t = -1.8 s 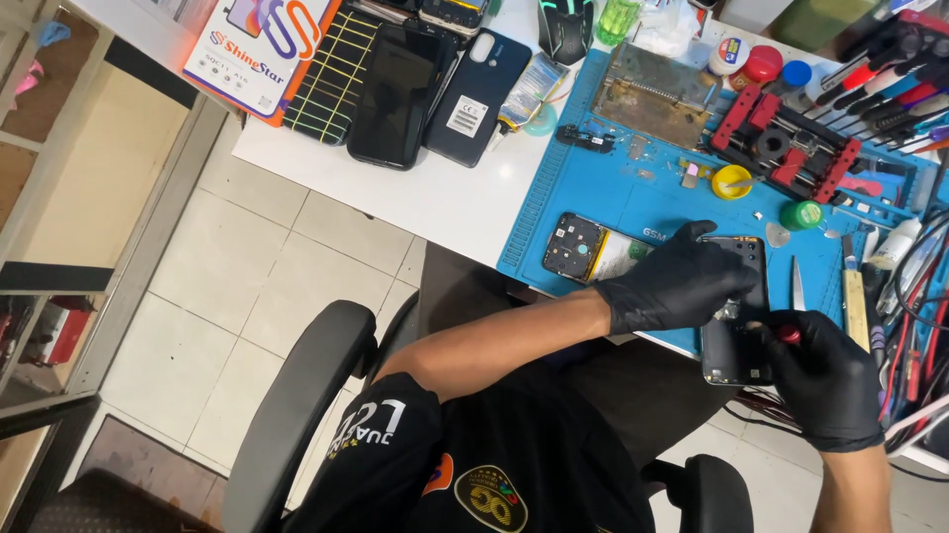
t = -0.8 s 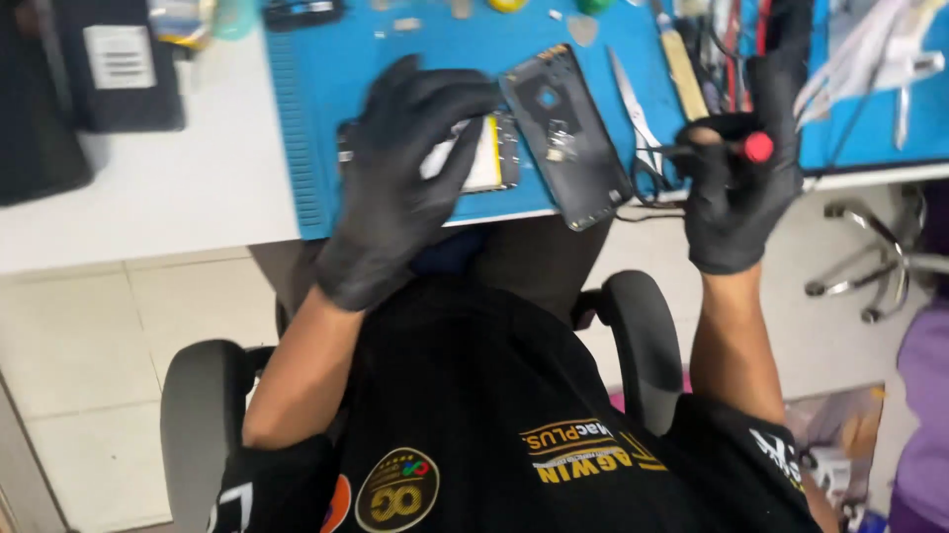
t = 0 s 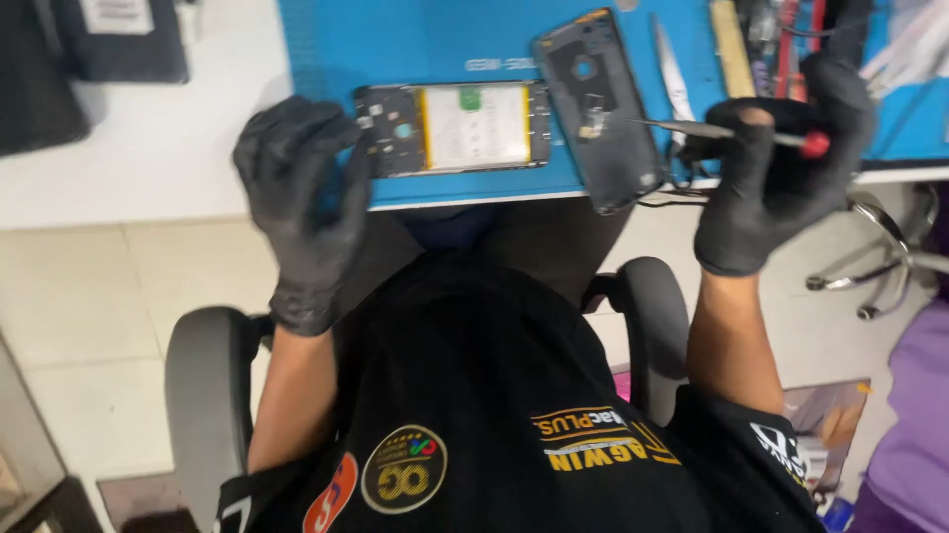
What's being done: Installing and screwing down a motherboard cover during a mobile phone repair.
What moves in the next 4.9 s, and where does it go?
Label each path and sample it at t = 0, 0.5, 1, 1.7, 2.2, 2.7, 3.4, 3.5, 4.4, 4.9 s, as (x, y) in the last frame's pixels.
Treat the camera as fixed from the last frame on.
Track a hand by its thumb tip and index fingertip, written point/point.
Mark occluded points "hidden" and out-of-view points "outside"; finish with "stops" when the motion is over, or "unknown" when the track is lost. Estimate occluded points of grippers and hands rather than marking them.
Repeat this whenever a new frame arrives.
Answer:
precision screwdriver with red cap: (737, 135) (492, 101) (486, 81) (485, 88) (485, 89) (486, 91) (485, 90) (484, 89) (482, 96) (425, 94)
left hand: (358, 138)/(354, 131) (386, 155)/(326, 102) (407, 165)/(348, 99) (447, 162)/(403, 92) (413, 140)/(350, 69) (406, 135)/(366, 80) (412, 136)/(375, 88) (413, 139)/(383, 90) (403, 135)/(366, 73) (393, 126)/(354, 77)
right hand: (752, 111)/(802, 77) (511, 70)/(525, 44) (503, 49)/(516, 24) (504, 58)/(521, 35) (507, 60)/(526, 39) (511, 62)/(526, 41) (507, 60)/(519, 44) (505, 60)/(518, 42) (506, 66)/(520, 47) (423, 92)/(403, 36)

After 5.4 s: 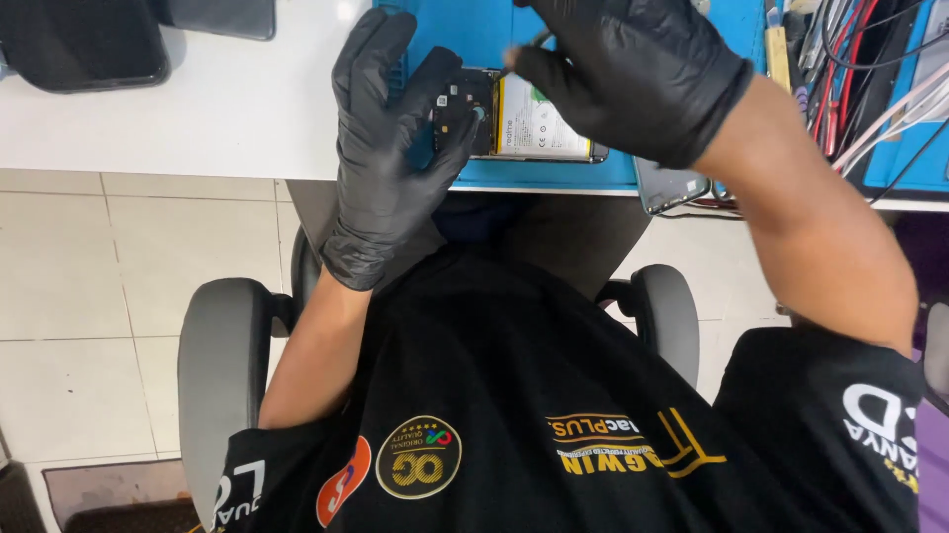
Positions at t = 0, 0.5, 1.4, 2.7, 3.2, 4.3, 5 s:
precision screwdriver with red cap: (531, 44) (537, 44) (774, 158) (568, 146) (567, 150) (531, 162) (518, 129)
left hand: (469, 97)/(449, 52) (474, 102)/(455, 60) (461, 93)/(452, 58) (463, 152)/(453, 122) (465, 153)/(452, 125) (467, 171)/(470, 135) (448, 164)/(414, 115)
right hand: (536, 48)/(527, 20) (529, 56)/(520, 53) (800, 137)/(860, 109) (572, 127)/(600, 92) (572, 133)/(598, 101) (533, 162)/(537, 107) (497, 142)/(479, 70)

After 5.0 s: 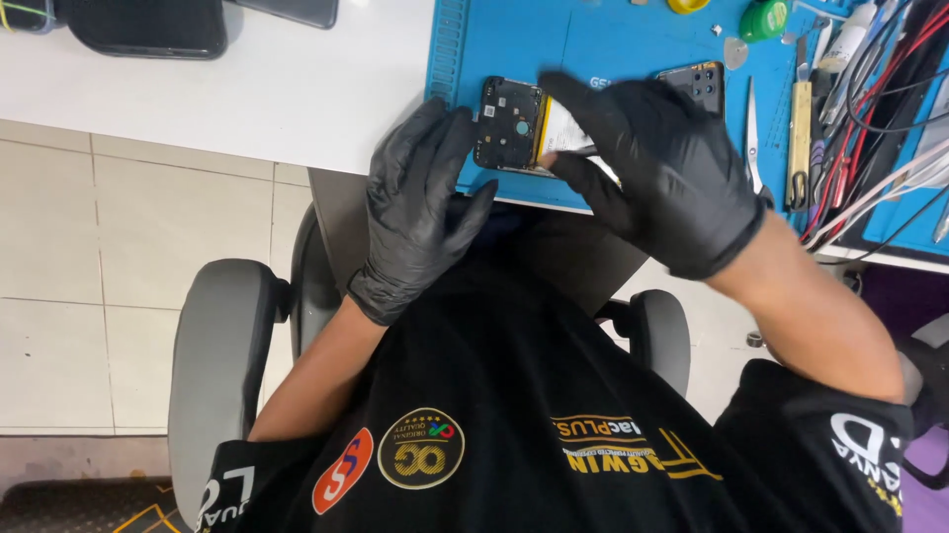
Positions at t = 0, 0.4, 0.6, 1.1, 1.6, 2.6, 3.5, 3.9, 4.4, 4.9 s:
precision screwdriver with red cap: (578, 152) (712, 169) (776, 177) (806, 183) (683, 160) (608, 106) (611, 105) (604, 94) (583, 88) hidden
opened phone with exposed battery: (558, 130) (558, 130) (558, 130) (558, 130) (558, 130) (580, 145) stops
left hand: (493, 175)/(471, 124) (495, 167)/(475, 117) (504, 160)/(489, 114) (534, 163)/(512, 108) (528, 173)/(504, 87) (523, 174)/(501, 82) (524, 181)/(514, 61) stops
right hand: (553, 162)/(551, 92) (568, 189)/(562, 127) (746, 153)/(814, 127) (825, 172)/(889, 149) (700, 151)/(769, 114) (624, 100)/(669, 63) (628, 96)/(671, 62) (602, 84)/(633, 37) (553, 86)/(573, 21) (530, 57)/outside

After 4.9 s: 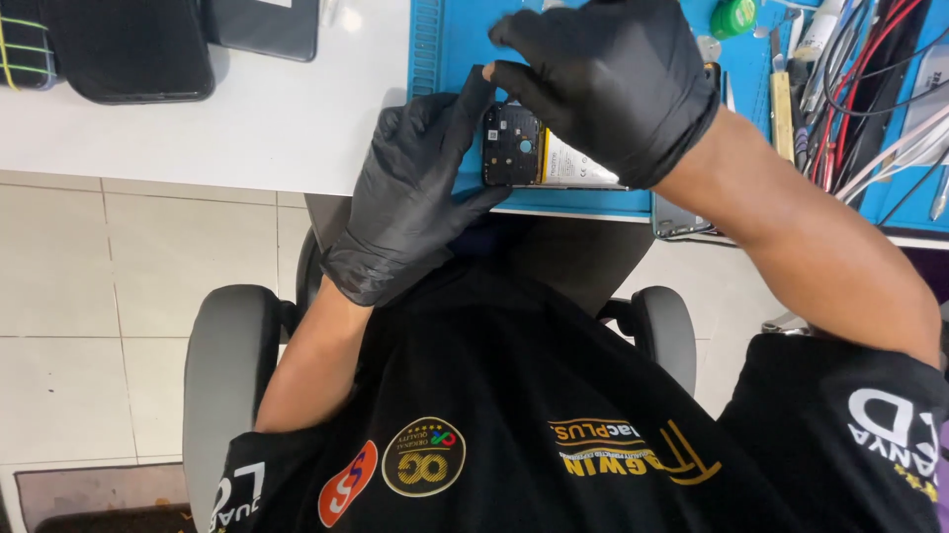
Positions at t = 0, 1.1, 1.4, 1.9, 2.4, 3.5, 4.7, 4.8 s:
precision screwdriver with red cap: hidden (834, 119) (809, 169) (641, 136) (588, 115) (559, 115) (808, 92) (833, 143)
left hand: (507, 183)/(484, 75) (520, 182)/(497, 76) (524, 180)/(499, 73) (502, 156)/(486, 87) (486, 145)/(495, 127) (487, 136)/(484, 107) (493, 138)/(496, 113) (494, 138)/(499, 112)
right hand: (497, 70)/(492, 15) (834, 93)/(896, 60) (836, 151)/(912, 115) (660, 127)/(723, 83) (602, 104)/(647, 58) (558, 117)/(562, 72) (830, 81)/(877, 71) (842, 117)/(901, 90)

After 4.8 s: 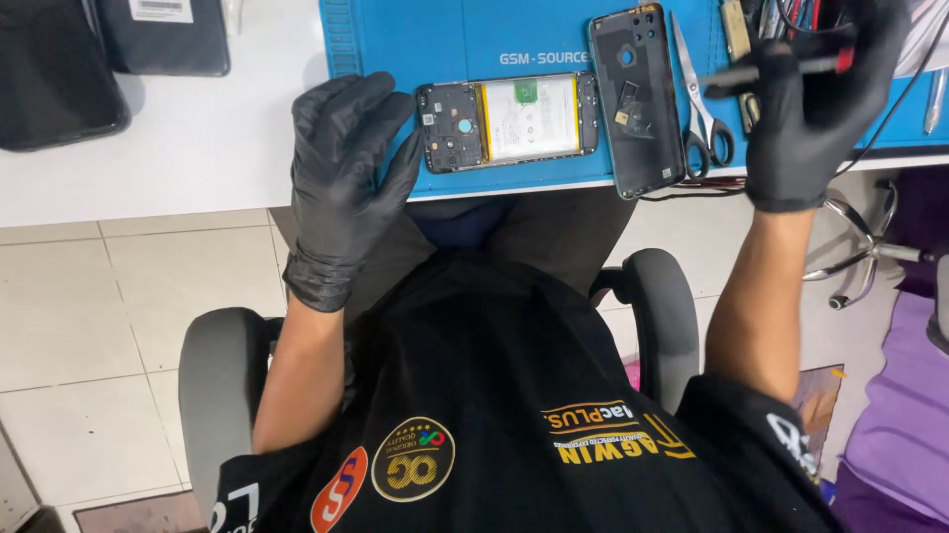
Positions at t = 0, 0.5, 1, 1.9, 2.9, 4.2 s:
precision screwdriver with red cap: (771, 71) (758, 124) (506, 97) (504, 89) (500, 92) (496, 87)
left hand: (414, 127)/(406, 99) (416, 123)/(408, 97) (414, 126)/(399, 94) (392, 117)/(358, 72) (407, 122)/(401, 96) (393, 127)/(388, 109)
right hand: (776, 41)/outside (781, 103)/(842, 57) (527, 71)/(549, 19) (523, 58)/(540, 16) (511, 64)/(531, 25) (505, 58)/(525, 15)

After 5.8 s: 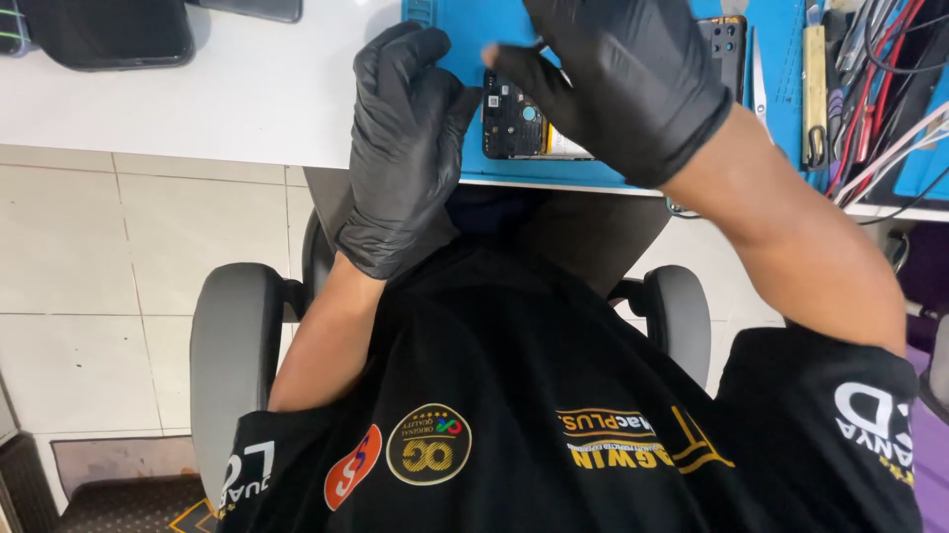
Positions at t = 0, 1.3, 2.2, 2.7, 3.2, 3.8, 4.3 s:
precision screwdriver with red cap: (540, 44) (548, 62) (544, 55) (542, 57) (565, 72) (556, 83) (553, 84)
left hand: (470, 86)/(448, 87) (468, 99)/(470, 76) (458, 88)/(467, 80) (447, 80)/(463, 59) (479, 96)/(469, 48) stops
right hand: (494, 53)/(518, 3) (540, 43)/(551, 34) (537, 37)/(544, 38) (538, 43)/(539, 39) (555, 56)/(568, 38) (553, 63)/(565, 9) (548, 64)/(558, 8)

